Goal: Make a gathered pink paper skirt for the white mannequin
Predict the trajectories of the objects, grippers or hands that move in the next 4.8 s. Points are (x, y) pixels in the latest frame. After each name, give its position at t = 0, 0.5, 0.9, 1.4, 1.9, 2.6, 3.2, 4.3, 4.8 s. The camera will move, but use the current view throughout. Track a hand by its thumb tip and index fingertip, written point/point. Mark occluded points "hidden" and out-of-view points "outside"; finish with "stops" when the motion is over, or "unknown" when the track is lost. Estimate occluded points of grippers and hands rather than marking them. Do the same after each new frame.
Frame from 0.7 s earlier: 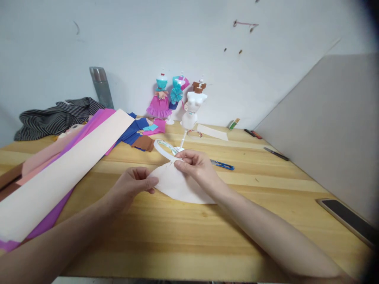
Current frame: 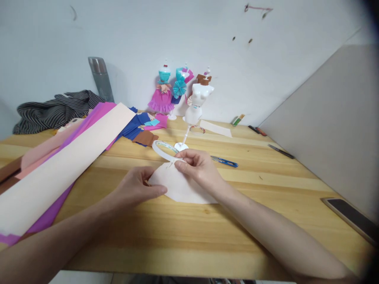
pale pink crepe paper skirt piece: (181, 184) (176, 191) (175, 196) (175, 200) (172, 203) (175, 198) (181, 203) (175, 210) (174, 211)
white tape roll: (166, 151) (161, 160) (160, 165) (159, 172) (156, 171) (157, 169) (158, 172) (158, 177) (158, 174)
left hand: (168, 188)/(163, 187) (162, 175)/(158, 185) (160, 177)/(164, 166) (159, 182)/(157, 190) (158, 183)/(151, 193) (156, 180)/(156, 187) (156, 183)/(152, 190) (157, 188)/(150, 195) (161, 186)/(155, 197)
right hand: (174, 164)/(175, 164) (169, 172)/(169, 172) (170, 175)/(166, 177) (167, 180)/(158, 175) (168, 188)/(160, 168) (171, 181)/(176, 187) (169, 183)/(172, 184) (167, 187)/(169, 193) (167, 189)/(168, 196)

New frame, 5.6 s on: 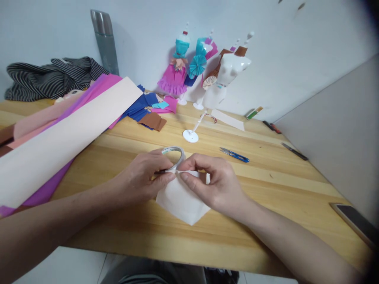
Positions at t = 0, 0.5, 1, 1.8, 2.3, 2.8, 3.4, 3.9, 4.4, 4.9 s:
pale pink crepe paper skirt piece: (186, 200) (186, 200) (184, 200) (179, 196) (180, 195) (173, 193) (182, 195) stops
white tape roll: (171, 160) (172, 161) (167, 162) (160, 167) (169, 158) (173, 154) (173, 157) (173, 159) (172, 162) (168, 160)
left hand: (172, 172)/(162, 183) (175, 174)/(168, 184) (174, 176)/(161, 185) (170, 173)/(166, 182) (168, 168)/(166, 177) (170, 167)/(171, 175) (171, 168)/(170, 178) (172, 170)/(171, 179) (175, 174)/(167, 184) (168, 169)/(159, 180)
right hand: (181, 173)/(180, 180) (178, 174)/(182, 176) (178, 175)/(186, 176) (176, 172)/(182, 171) (178, 173)/(182, 175) (178, 180)/(179, 185) (185, 167)/(188, 175) (183, 167)/(188, 175) (182, 168)/(187, 176) (176, 167)/(181, 174)

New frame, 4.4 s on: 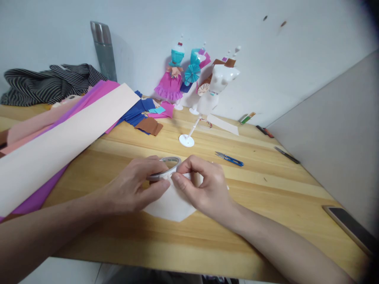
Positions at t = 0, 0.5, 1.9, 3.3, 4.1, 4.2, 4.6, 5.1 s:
pale pink crepe paper skirt piece: (175, 202) (174, 201) (173, 198) (189, 177) (189, 178) (190, 176) (187, 179) (172, 191)
white tape roll: (167, 167) (163, 165) (164, 162) (173, 141) (170, 140) (174, 136) (171, 148) (165, 163)
left hand: (169, 179)/(161, 189) (163, 174)/(154, 185) (162, 171)/(155, 182) (149, 140)/(155, 132) (175, 172)/(178, 156) (175, 175)/(175, 162) (142, 137)/(151, 142) (165, 174)/(167, 178)
right hand: (176, 173)/(181, 181) (170, 171)/(176, 179) (175, 173)/(175, 180) (180, 151)/(181, 157) (180, 148)/(185, 155) (182, 147)/(185, 154) (178, 156)/(179, 161) (171, 172)/(166, 167)

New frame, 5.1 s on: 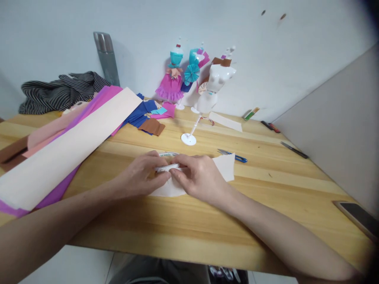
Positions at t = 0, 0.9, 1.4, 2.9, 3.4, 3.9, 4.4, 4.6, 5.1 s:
pale pink crepe paper skirt piece: (175, 187) (172, 176) (171, 175) (173, 175) (170, 177) (171, 180) (175, 180) (178, 182) (177, 190)
white tape roll: (167, 161) (169, 153) (170, 154) (170, 153) (169, 153) (167, 157) (170, 157) stops
left hand: (167, 172)/(170, 175) (163, 159)/(166, 158) (159, 159)/(159, 160) (164, 166)/(158, 177) (165, 163)/(154, 175) (165, 167)/(161, 177) (164, 164)/(163, 175) (165, 163)/(164, 174) (167, 170)/(167, 179)
right hand: (173, 169)/(169, 165) (178, 162)/(177, 160) (177, 161)/(177, 158) (175, 161)/(177, 160) (174, 163)/(176, 163) (173, 164)/(173, 162) (174, 163)/(173, 162) (176, 164)/(172, 158) (178, 174)/(174, 159)

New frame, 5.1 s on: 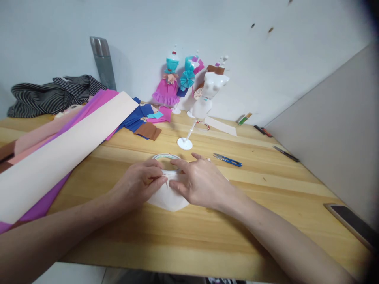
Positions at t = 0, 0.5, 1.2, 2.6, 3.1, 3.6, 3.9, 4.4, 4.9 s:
pale pink crepe paper skirt piece: (173, 197) (174, 187) (172, 189) (170, 183) (171, 180) (174, 177) (175, 177) (181, 167) (177, 156)
white tape roll: (166, 163) (167, 155) (170, 157) (168, 158) (167, 157) (169, 153) (168, 149) (168, 136) (166, 127)
left hand: (163, 176)/(163, 186) (161, 171)/(163, 179) (161, 172)/(160, 182) (162, 173)/(159, 185) (161, 172)/(160, 181) (161, 167)/(157, 164) (161, 160)/(152, 161) (163, 162)/(165, 143) (158, 151)/(158, 154)
right hand: (174, 180)/(171, 164) (179, 171)/(178, 157) (179, 170)/(183, 177) (178, 171)/(179, 176) (175, 170)/(174, 168) (175, 165)/(178, 172) (173, 160)/(176, 166) (173, 144)/(177, 151) (172, 132)/(175, 141)

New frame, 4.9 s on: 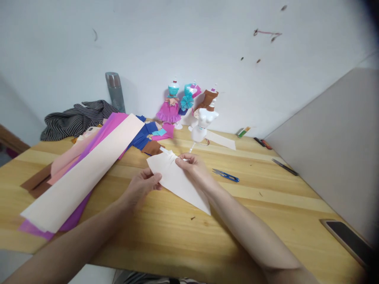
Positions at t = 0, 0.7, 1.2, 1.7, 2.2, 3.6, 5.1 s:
pale pink crepe paper skirt piece: (179, 179) (185, 187) (190, 187) (208, 201) (186, 174) (196, 177) (197, 179)
white tape roll: (170, 153) (177, 159) (184, 163) (179, 158) (187, 157) (188, 154) (190, 156)
left hand: (164, 176)/(164, 177) (176, 165)/(174, 164) (180, 169)/(170, 174) (183, 172)/(178, 177) (185, 165)/(180, 173) (188, 162)/(184, 168) (190, 163)/(182, 172)
right hand: (175, 159)/(177, 164) (179, 168)/(179, 172) (181, 171)/(177, 165) (186, 184)/(181, 152) (193, 168)/(195, 160) (198, 166)/(196, 168) (196, 163)/(204, 166)

